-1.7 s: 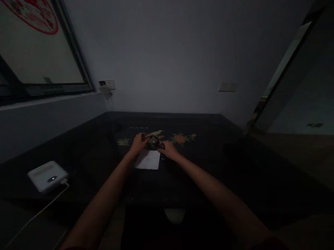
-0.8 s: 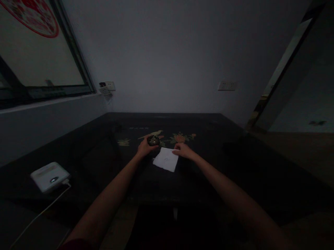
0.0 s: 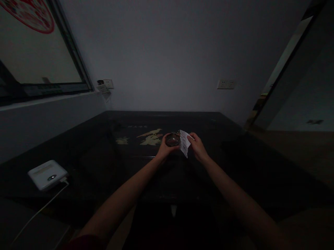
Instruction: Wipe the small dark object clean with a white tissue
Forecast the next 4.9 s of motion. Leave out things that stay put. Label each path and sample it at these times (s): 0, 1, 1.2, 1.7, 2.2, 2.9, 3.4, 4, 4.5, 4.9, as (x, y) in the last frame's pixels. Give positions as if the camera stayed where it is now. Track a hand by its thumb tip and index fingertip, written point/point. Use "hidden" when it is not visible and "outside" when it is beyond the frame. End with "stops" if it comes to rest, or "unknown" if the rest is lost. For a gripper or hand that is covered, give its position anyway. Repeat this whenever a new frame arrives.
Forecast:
small dark round ashtray: (173, 140) (175, 142) (176, 142) (173, 145) (173, 145) (174, 142) (173, 143) (176, 146) (179, 147) (176, 147)
white tissue: (184, 142) (186, 146) (189, 140) (177, 142) (176, 145) (184, 141) (186, 145) (186, 144) (191, 137) (181, 142)
left hand: (180, 148)/(171, 135) (179, 147)/(172, 138) (179, 149)/(172, 137) (177, 148)/(173, 141) (177, 147)/(172, 139) (177, 148)/(173, 140) (178, 149)/(174, 141) (179, 150)/(176, 142) (183, 154)/(180, 144) (178, 148)/(176, 143)
right hand: (187, 136)/(187, 138) (186, 142)/(182, 137) (192, 137)/(190, 134) (183, 148)/(173, 142) (182, 149)/(174, 138) (184, 141)/(182, 137) (189, 141)/(188, 138) (187, 142)/(188, 137) (197, 136)/(193, 135) (188, 145)/(183, 143)

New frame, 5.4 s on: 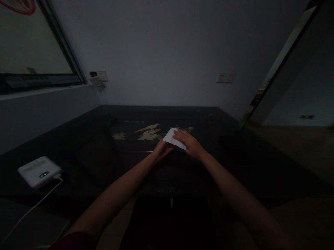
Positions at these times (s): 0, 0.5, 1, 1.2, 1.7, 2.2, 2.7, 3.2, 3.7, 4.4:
white tissue: (174, 138) (175, 138) (175, 137) (174, 138) (175, 139) (177, 141) (183, 139) (176, 142) stops
left hand: (173, 139)/(174, 135) (173, 140)/(170, 133) (172, 139)/(173, 134) (171, 137)/(173, 135) (172, 140)/(174, 135) (173, 142)/(171, 136) (174, 138)/(173, 134) (170, 133)/(173, 133) stops

